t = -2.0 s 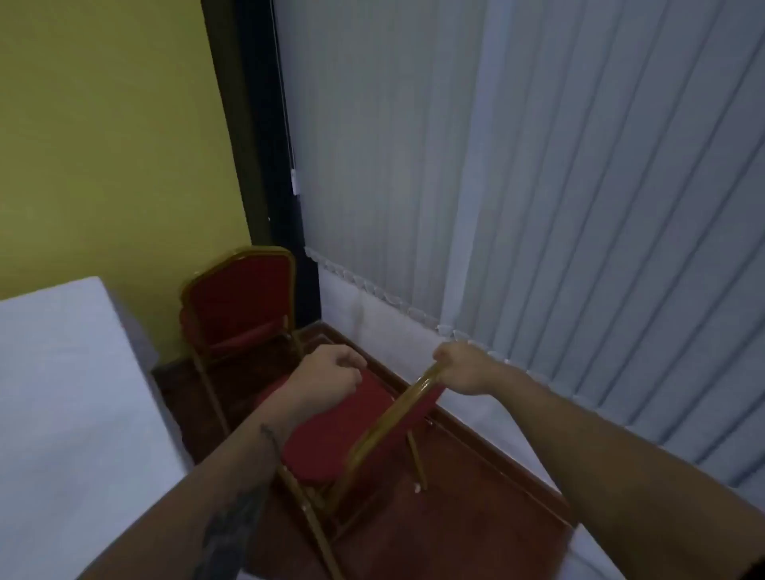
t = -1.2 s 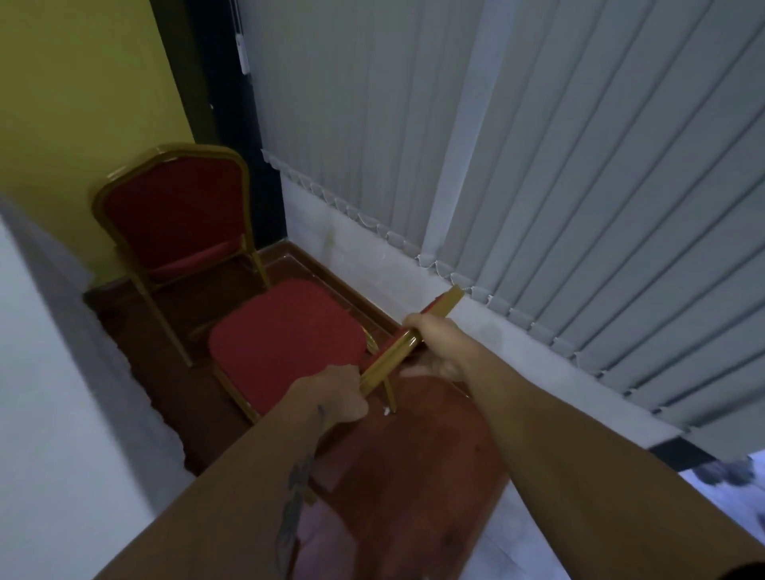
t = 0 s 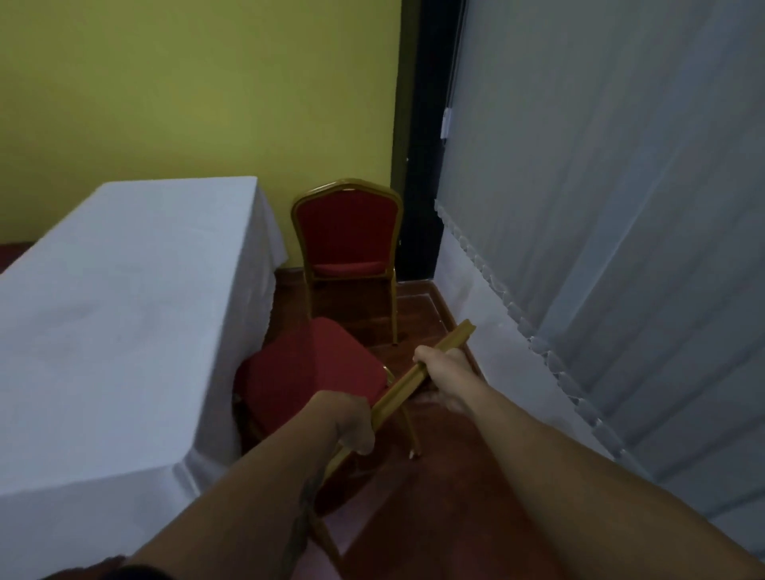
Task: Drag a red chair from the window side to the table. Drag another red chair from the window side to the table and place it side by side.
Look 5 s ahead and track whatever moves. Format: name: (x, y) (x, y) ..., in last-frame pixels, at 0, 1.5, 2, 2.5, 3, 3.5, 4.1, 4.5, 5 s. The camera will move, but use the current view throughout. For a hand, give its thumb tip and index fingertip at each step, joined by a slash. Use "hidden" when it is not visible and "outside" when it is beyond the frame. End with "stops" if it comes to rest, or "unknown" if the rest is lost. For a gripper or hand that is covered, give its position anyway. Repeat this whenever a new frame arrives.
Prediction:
red padded chair with gold frame: (353, 389) (317, 342) (296, 330) (282, 331) (274, 332) (280, 329) (276, 310) (274, 297) (274, 297)
left hand: (366, 442)/(357, 429) (392, 324)/(368, 326) (361, 303)/(342, 310) (334, 303)/(315, 298) (308, 310)/(291, 303) (307, 265)/(298, 270) (347, 181)/(341, 177) (349, 188)/(344, 184) (357, 192)/(352, 194)
right hand: (410, 360)/(415, 360) (373, 267)/(373, 271) (337, 254)/(331, 260) (313, 256)/(315, 254) (293, 259)/(294, 257) (318, 255)/(309, 246) (376, 180)/(366, 173) (379, 201)/(363, 193) (386, 202)/(375, 197)

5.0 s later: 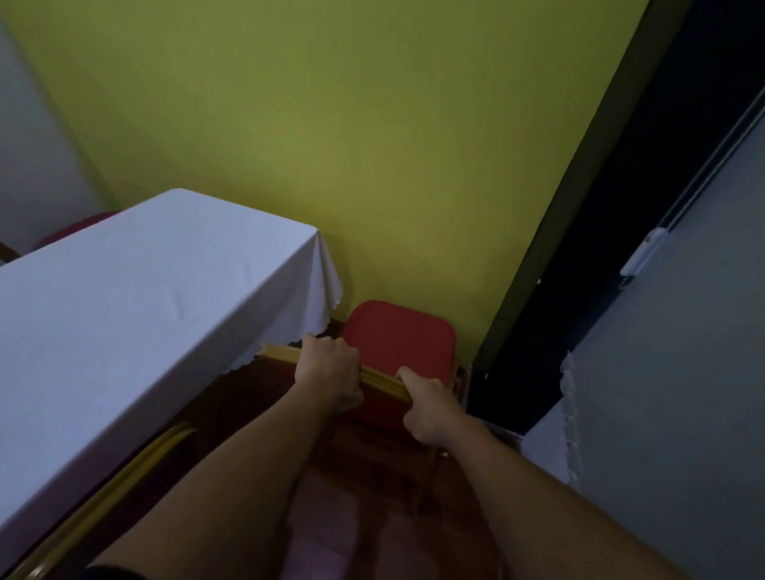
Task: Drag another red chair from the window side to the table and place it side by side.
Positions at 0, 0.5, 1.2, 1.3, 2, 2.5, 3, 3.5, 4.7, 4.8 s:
red padded chair with gold frame: (385, 371) (358, 405) (353, 410) (352, 406) (324, 404) (317, 388) (314, 373) (289, 354) (312, 329) (312, 329)
left hand: (351, 378)/(340, 379) (297, 441)/(317, 427) (312, 485)/(327, 451) (296, 480)/(311, 461) (328, 489)/(328, 469) (354, 444)/(349, 420) (355, 402)/(342, 383) (299, 378)/(301, 350) (132, 444)/(142, 418) (54, 482)/(76, 452)
right hand: (410, 413)/(392, 394) (433, 462)/(464, 434) (399, 419)/(444, 412) (383, 413)/(431, 411) (387, 394)/(406, 378) (385, 350)/(399, 331) (369, 321)/(378, 310) (323, 299)/(340, 284) (232, 365)/(227, 346) (186, 399)/(180, 385)

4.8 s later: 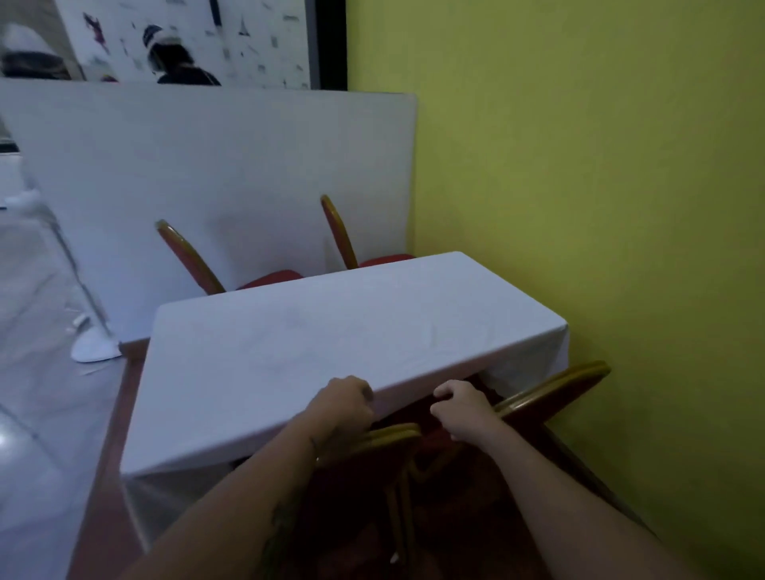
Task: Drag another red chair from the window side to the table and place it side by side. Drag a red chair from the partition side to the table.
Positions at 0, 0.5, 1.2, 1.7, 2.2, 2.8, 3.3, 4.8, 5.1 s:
red chair with gold frame and white legs: (213, 273) (213, 273) (213, 273) (213, 273) (216, 262) (222, 267) (226, 277) (255, 285) (257, 284)
left hand: (364, 408)/(371, 399) (66, 374)/(104, 363) (32, 243)/(46, 244) (88, 208)/(94, 211) (155, 212)/(159, 220) (172, 222)/(170, 225) (178, 222)/(190, 225) (225, 213)/(249, 221) (231, 209)/(249, 208)
right hand: (439, 408)/(434, 395) (212, 349)/(211, 342) (162, 256)/(157, 253) (162, 241)/(163, 241) (176, 245)/(186, 243) (171, 244)/(179, 246) (149, 240)/(156, 243) (187, 222)/(199, 230) (194, 222)/(205, 230)

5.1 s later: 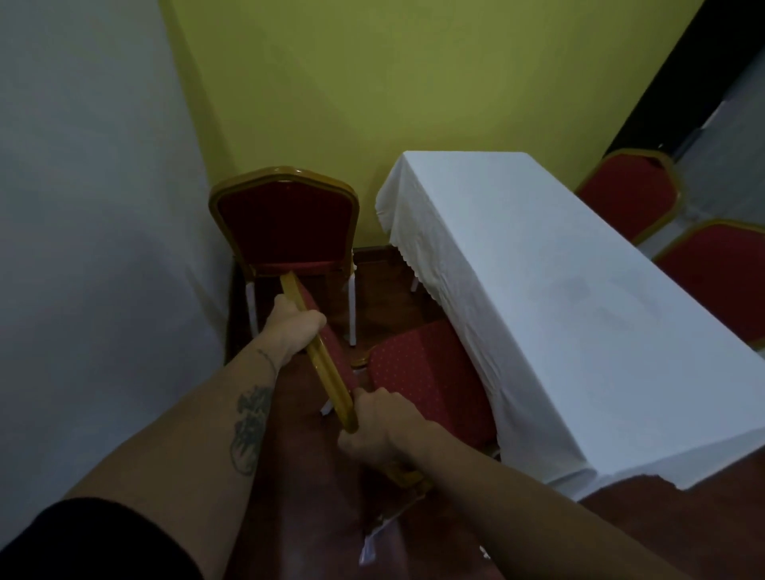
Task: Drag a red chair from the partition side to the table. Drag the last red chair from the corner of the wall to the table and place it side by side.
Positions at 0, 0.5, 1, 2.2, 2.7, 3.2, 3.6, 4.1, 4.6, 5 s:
red chair with gold frame and white legs: (382, 377) (384, 366) (390, 352) (389, 323) stops
red chair with gold frame and white legs: (290, 237) (290, 237) (290, 237) (290, 237) (303, 235) (306, 244) (303, 248) (306, 255) (308, 257) (320, 266)
left hand: (323, 321)/(288, 295) (335, 307)/(315, 298) (352, 279)/(329, 266) (312, 193)/(312, 190) (280, 182)/(282, 165) (275, 186)/(284, 187) (258, 188)/(269, 197) (219, 186)/(219, 190) (259, 195)/(230, 202) (238, 189)/(220, 186)
right hand: (340, 432)/(359, 408) (347, 399)/(367, 378) (360, 371)/(378, 352) (363, 210)/(369, 204) (332, 198)/(334, 179) (315, 207)/(319, 183) (316, 216)/(312, 190) (297, 224)/(302, 217) (292, 230)/(295, 217) (251, 229)/(260, 219)

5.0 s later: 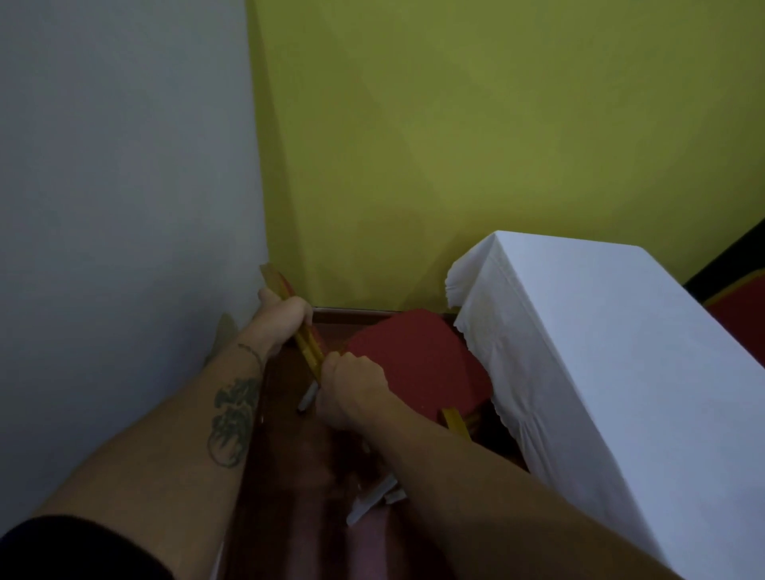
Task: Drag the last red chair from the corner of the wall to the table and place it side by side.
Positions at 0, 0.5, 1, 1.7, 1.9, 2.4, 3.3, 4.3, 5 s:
red chair with gold frame and white legs: (457, 425) (457, 425) (457, 425) (457, 425) (457, 425) (457, 425) (457, 425) (457, 425) outside
red chair with gold frame and white legs: (377, 359) (401, 351) (423, 336) (444, 331) (443, 332) (429, 334) (464, 333) (460, 351) (460, 351)
left hand: (311, 323)/(285, 301) (337, 292)/(326, 277) (381, 270)/(370, 256) (419, 255)/(405, 240) (419, 263)/(403, 245) (396, 265)/(367, 236) (472, 279)/(436, 242) (468, 396)/(464, 400) (489, 418)/(472, 406)
right hand: (322, 390)/(334, 365) (329, 354)/(347, 327) (368, 319)/(385, 302) (407, 307)/(427, 275) (406, 314)/(427, 278) (381, 322)/(402, 278) (462, 330)/(474, 293) (478, 431)/(464, 435) (497, 567)/(507, 519)

